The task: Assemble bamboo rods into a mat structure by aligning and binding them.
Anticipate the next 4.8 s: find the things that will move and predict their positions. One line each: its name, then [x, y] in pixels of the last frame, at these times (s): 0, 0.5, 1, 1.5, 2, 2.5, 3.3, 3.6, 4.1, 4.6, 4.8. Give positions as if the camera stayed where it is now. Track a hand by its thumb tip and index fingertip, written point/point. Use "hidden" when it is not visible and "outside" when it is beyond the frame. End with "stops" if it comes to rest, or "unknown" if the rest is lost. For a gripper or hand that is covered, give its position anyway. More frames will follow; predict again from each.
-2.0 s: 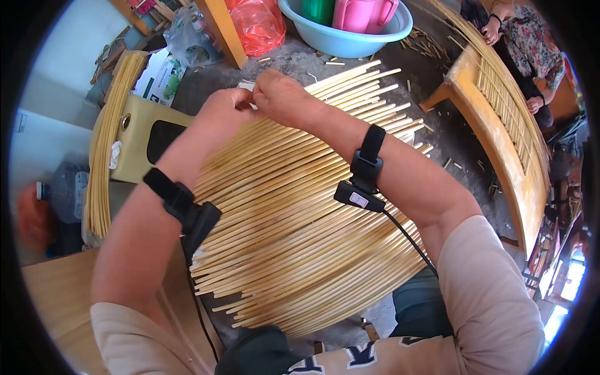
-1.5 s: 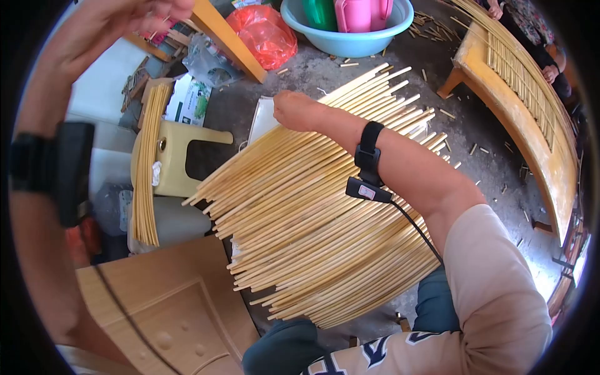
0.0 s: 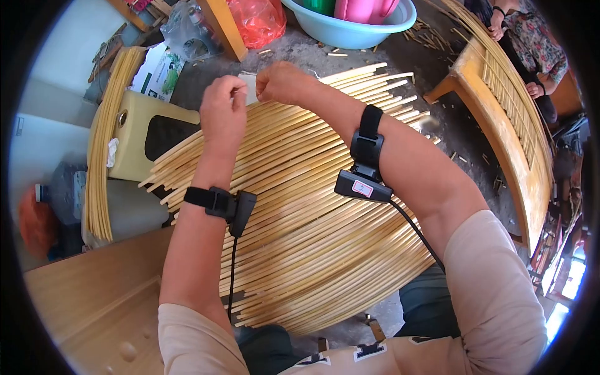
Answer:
left hand: [248, 94]/[246, 89] [269, 160]/[271, 142] [273, 182]/[289, 170] [278, 166]/[282, 150] [287, 177]/[288, 158] [310, 236]/[307, 218] [303, 231]/[307, 208] [297, 200]/[292, 173] [290, 181]/[283, 166] [292, 176]/[286, 159] [289, 167]/[285, 155]
right hand: [260, 100]/[262, 94] [263, 87]/[263, 89] [265, 85]/[266, 86] stops

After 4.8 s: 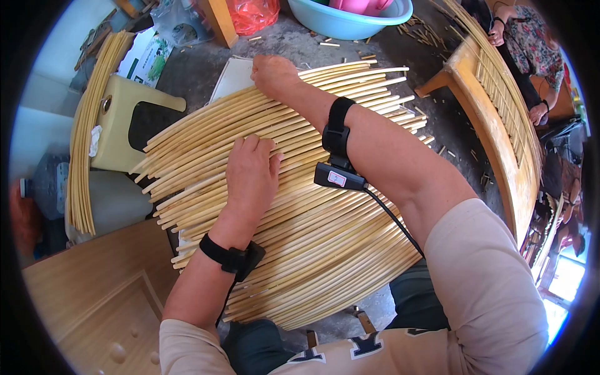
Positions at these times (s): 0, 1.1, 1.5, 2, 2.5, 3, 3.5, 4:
left hand: [276, 155]/[273, 142] [264, 141]/[269, 135] [264, 135]/[270, 130] [262, 132]/[269, 123] [262, 126]/[270, 114] [262, 122]/[269, 113] [257, 120]/[266, 110] [256, 112]/[263, 103]

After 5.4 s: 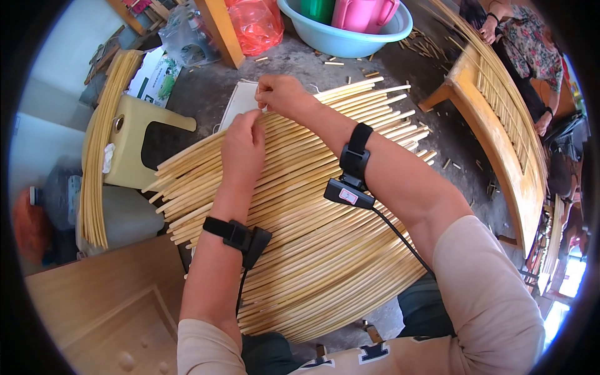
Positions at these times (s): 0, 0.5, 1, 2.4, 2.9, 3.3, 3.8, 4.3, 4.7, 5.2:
thin binding thread: [262, 109] [263, 112] [264, 114] [269, 126] [263, 121] stops
left hand: [259, 128]/[263, 116] [261, 119]/[261, 117] [257, 107]/[258, 113] [266, 127]/[265, 130] [257, 120]/[254, 121] stops
right hand: [257, 96]/[261, 97] [259, 99]/[262, 98] [268, 112]/[272, 110] [277, 128]/[274, 121] [265, 116]/[268, 115] [264, 114]/[267, 114] [264, 118]/[263, 113] [262, 118]/[263, 115] [269, 118]/[269, 113] [266, 121]/[271, 119]

